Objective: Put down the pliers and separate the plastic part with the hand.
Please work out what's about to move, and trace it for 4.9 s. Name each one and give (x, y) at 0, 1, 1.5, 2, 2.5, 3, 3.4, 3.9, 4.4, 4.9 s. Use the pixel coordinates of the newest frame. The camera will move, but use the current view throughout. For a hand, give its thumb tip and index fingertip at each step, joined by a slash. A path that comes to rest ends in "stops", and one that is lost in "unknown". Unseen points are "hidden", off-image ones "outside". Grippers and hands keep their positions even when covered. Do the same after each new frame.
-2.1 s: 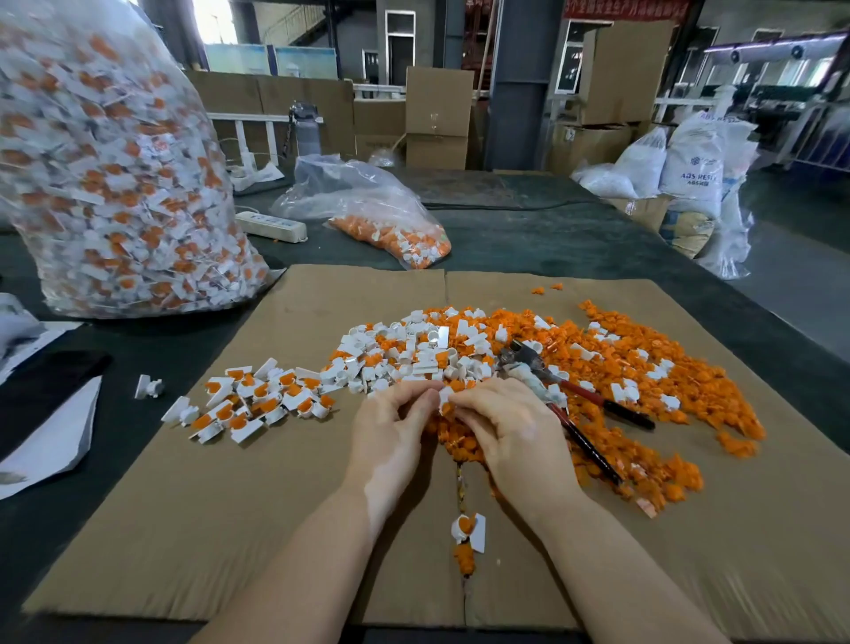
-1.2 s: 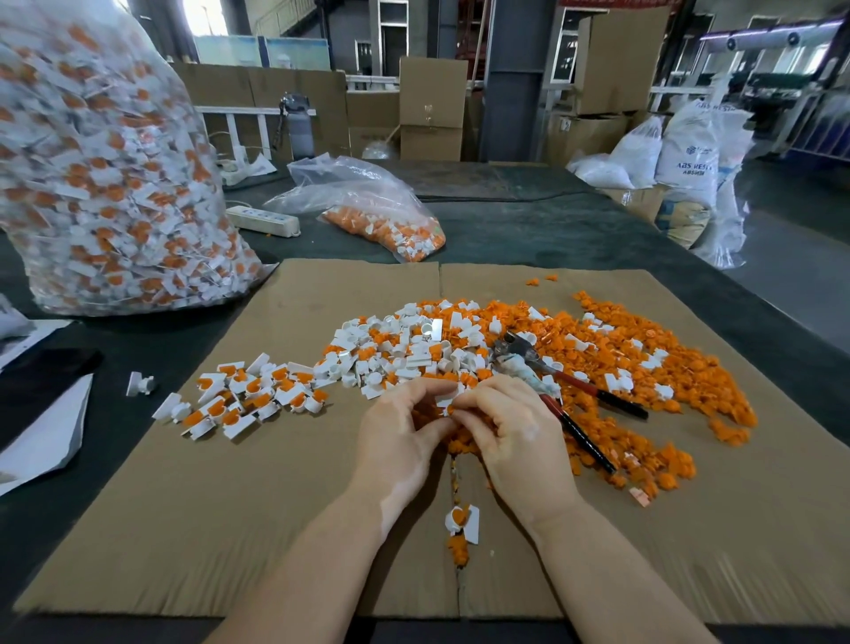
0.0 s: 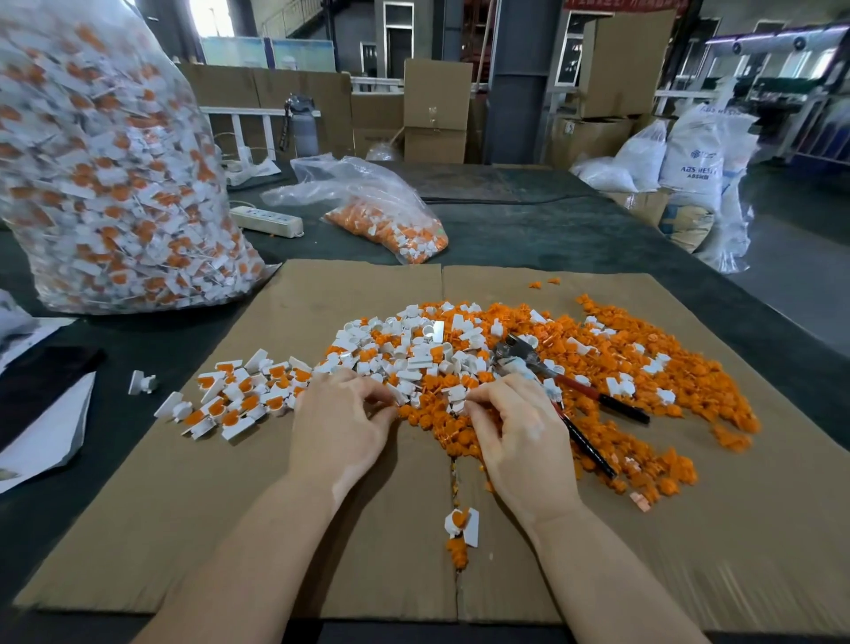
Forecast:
left hand: (396, 392)/(395, 384) (408, 380)/(413, 374) (445, 390)/(464, 386) (401, 391)/(403, 380) (448, 392)/(449, 379) (451, 396)/(452, 393) (454, 399)/(455, 396) (457, 401)/(465, 403) (443, 395)/(447, 394) (447, 398)/(450, 396)
right hand: (472, 404)/(473, 404) (458, 409)/(456, 397) (456, 411)/(457, 400) (469, 404)/(466, 398) (477, 394)/(478, 399) (470, 401)/(480, 412) (469, 405)/(484, 422) (469, 412)/(480, 428) (456, 410)/(460, 386) (459, 407)/(456, 388)

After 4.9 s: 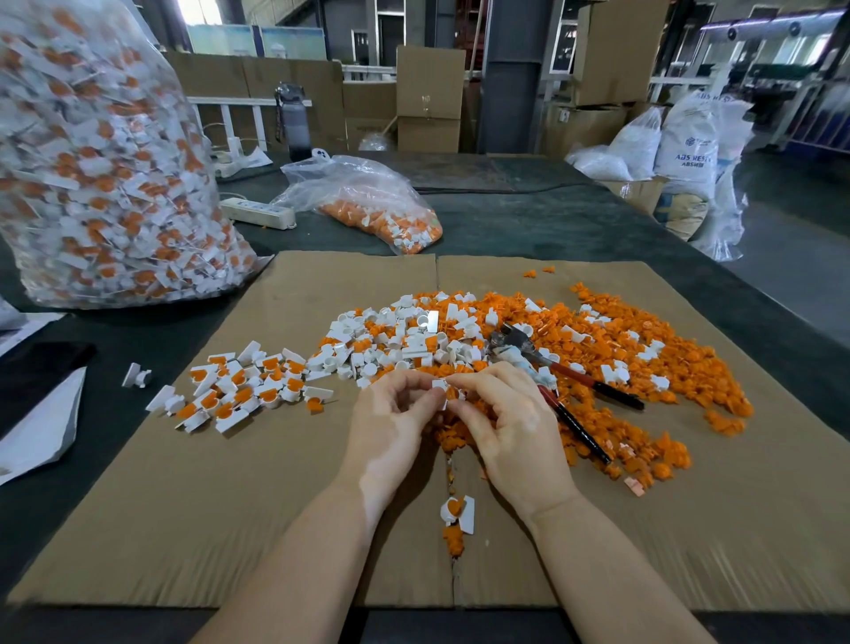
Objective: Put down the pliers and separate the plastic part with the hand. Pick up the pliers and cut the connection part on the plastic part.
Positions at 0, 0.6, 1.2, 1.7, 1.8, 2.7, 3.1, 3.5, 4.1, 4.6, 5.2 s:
pliers with red and black handles: (551, 377) (544, 376) (509, 374) (489, 375) (491, 375) (554, 387) (566, 383) stops
small white and orange plastic part: (445, 390) (441, 383) (428, 353) (428, 335) (428, 335) (424, 366) (433, 370) (446, 381) (446, 386) (447, 382) hidden
left hand: (441, 387)/(444, 385) (447, 384)/(445, 383) (437, 354)/(436, 357) (430, 338)/(426, 337) (430, 339)/(427, 337) (419, 362)/(419, 347) (426, 364)/(430, 353) (457, 393)/(453, 355) (457, 397)/(455, 364) (455, 386)/(459, 358) (324, 367)/(316, 354)
right hand: (453, 396)/(450, 377) (535, 379)/(562, 367) (493, 373)/(511, 401) (468, 377)/(491, 409) (468, 375)/(489, 406) (519, 376)/(561, 368) (471, 386)/(461, 358) (461, 387)/(457, 379) (460, 394)/(456, 384) (463, 383)/(464, 381) (471, 379)/(472, 385)

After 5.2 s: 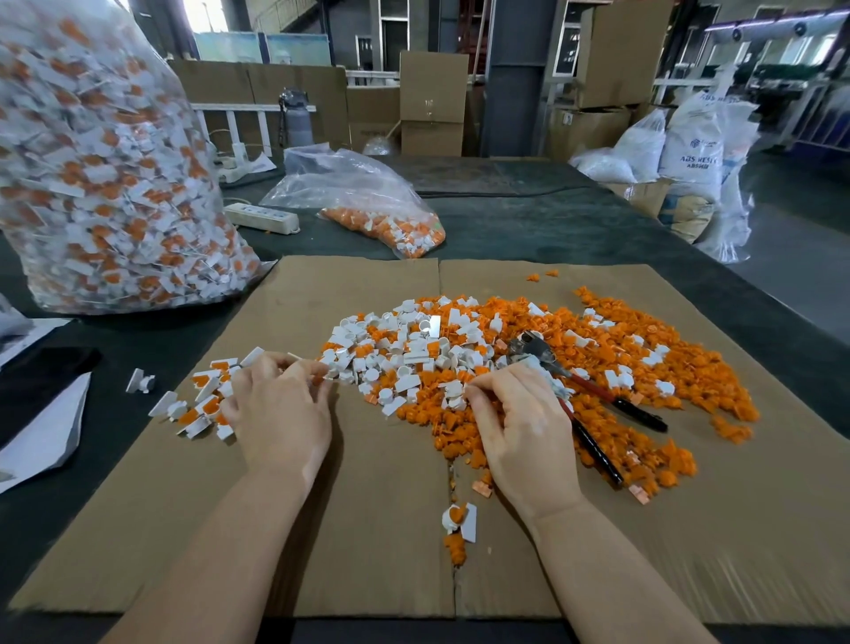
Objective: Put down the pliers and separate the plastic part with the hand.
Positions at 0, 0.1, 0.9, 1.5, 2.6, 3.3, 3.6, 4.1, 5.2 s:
left hand: (325, 372)/(317, 360) (335, 372)/(328, 357) (393, 384)/(392, 371) (431, 377)/(436, 365) (455, 387)/(461, 380) (465, 398)/(468, 397) (451, 393)/(456, 393) (444, 389)/(446, 387) (449, 392)/(447, 390)
right hand: (473, 385)/(474, 391) (472, 387)/(475, 391) (471, 433)/(464, 435) (462, 408)/(460, 406) (470, 394)/(475, 406) (470, 394)/(478, 408) (468, 391)/(466, 397) (458, 401)/(465, 401) (465, 396)/(468, 367)

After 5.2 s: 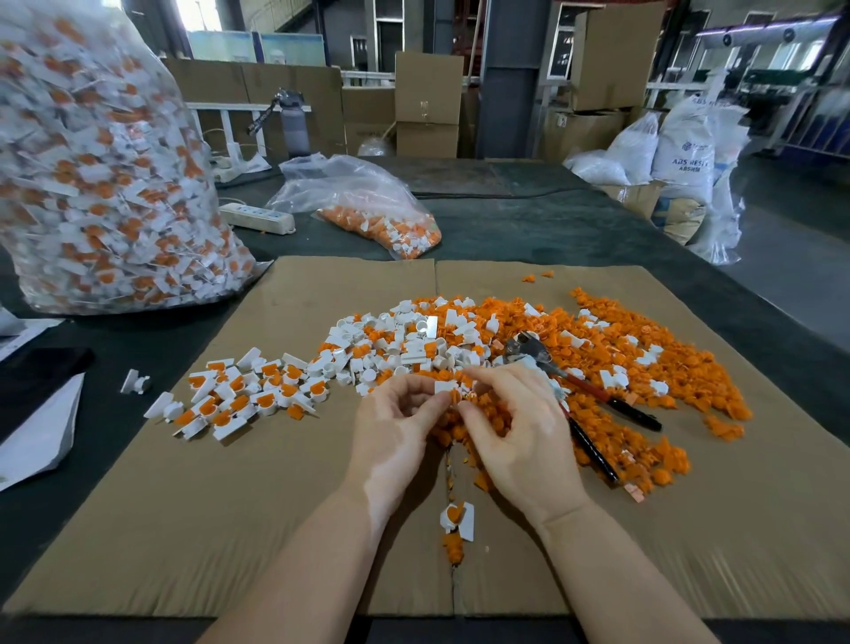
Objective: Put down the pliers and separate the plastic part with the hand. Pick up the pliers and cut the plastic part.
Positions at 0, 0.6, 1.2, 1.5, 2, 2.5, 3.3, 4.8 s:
pliers with red and black handles: (566, 389) (564, 388) (492, 392) (490, 399) (495, 402) (556, 394) (567, 386) (567, 386)
small white and orange plastic part: (448, 389) (440, 372) (430, 351) (431, 351) (427, 355) (442, 382) (462, 395) (456, 389)
left hand: (447, 392)/(445, 391) (441, 373)/(442, 368) (432, 350)/(428, 349) (429, 354)/(424, 353) (430, 356)/(433, 360) (437, 376)/(443, 368) (469, 407)/(467, 378) (460, 396)/(459, 371)
right hand: (463, 396)/(465, 367) (544, 390)/(587, 380) (478, 400)/(486, 428) (475, 408)/(491, 424) (466, 401)/(497, 407) (526, 387)/(567, 357) (483, 399)/(478, 385) (489, 389)/(482, 383)

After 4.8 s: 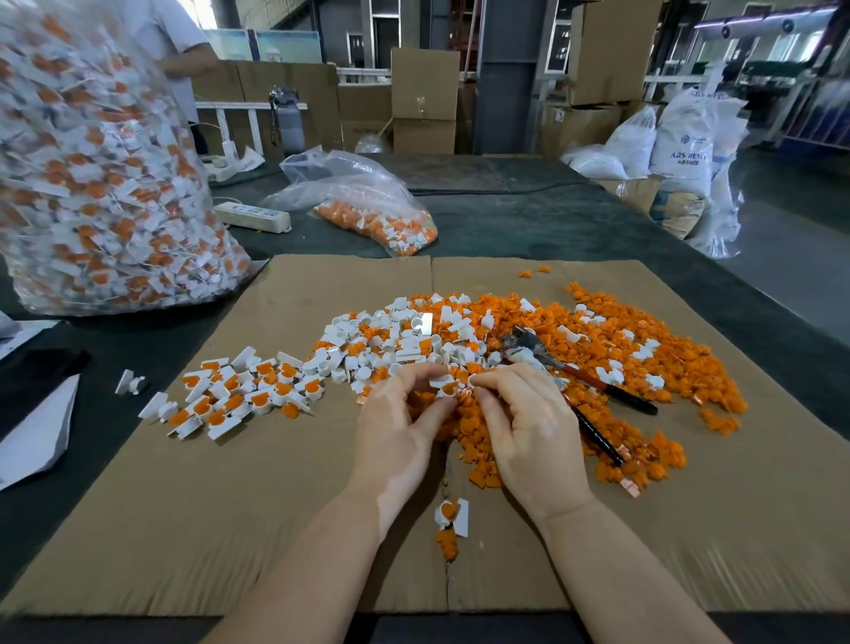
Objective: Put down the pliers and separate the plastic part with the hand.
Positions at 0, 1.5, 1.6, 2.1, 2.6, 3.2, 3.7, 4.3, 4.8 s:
small white and orange plastic part: hidden hidden hidden hidden hidden (424, 359) (431, 396) (445, 389) (447, 395)
left hand: (454, 393)/(452, 367) (449, 376)/(454, 371) (424, 369)/(430, 364) (443, 448)/(441, 437) (446, 403)/(470, 399) (434, 360)/(419, 364) (438, 404)/(428, 381) (444, 389)/(447, 386) (450, 396)/(453, 395)
right hand: (483, 385)/(475, 379) (492, 391)/(488, 383) (484, 399)/(479, 392) (464, 436)/(453, 429) (452, 421)/(454, 409) (463, 404)/(464, 395) (471, 398)/(474, 388) (467, 396)/(472, 392) (464, 399)/(479, 411)

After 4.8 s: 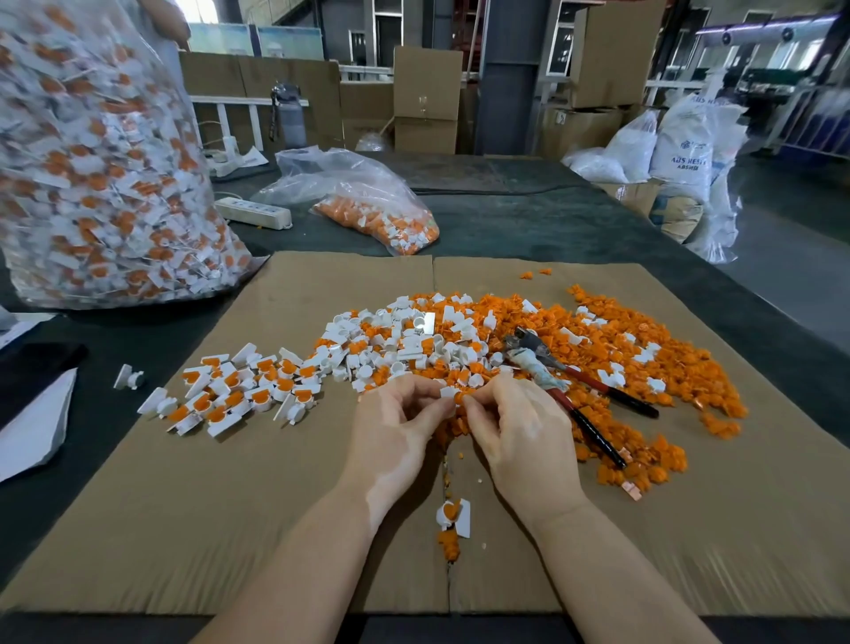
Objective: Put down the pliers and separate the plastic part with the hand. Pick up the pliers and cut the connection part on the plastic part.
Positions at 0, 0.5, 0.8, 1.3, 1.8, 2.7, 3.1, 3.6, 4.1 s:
pliers with red and black handles: (563, 384) (563, 384) (563, 384) (563, 384) (565, 385) (491, 382) (488, 393) (531, 390) (564, 383)
small white and orange plastic part: (450, 394) (444, 393) (442, 395) (443, 391) (437, 383) (424, 341) (422, 346) (417, 360) (430, 377)
left hand: (453, 396)/(457, 394) (437, 385)/(445, 380) (441, 391)/(451, 387) (451, 393)/(448, 391) (446, 383)/(442, 383) (424, 343)/(423, 346) (424, 350)/(424, 353) (421, 357)/(426, 358) (426, 372)/(432, 365)
right hand: (467, 399)/(482, 411) (456, 403)/(459, 376) (459, 405)/(453, 379) (458, 406)/(455, 378) (548, 403)/(578, 386) (477, 393)/(487, 416) (471, 402)/(481, 418) (498, 386)/(522, 381) (511, 373)/(523, 334)

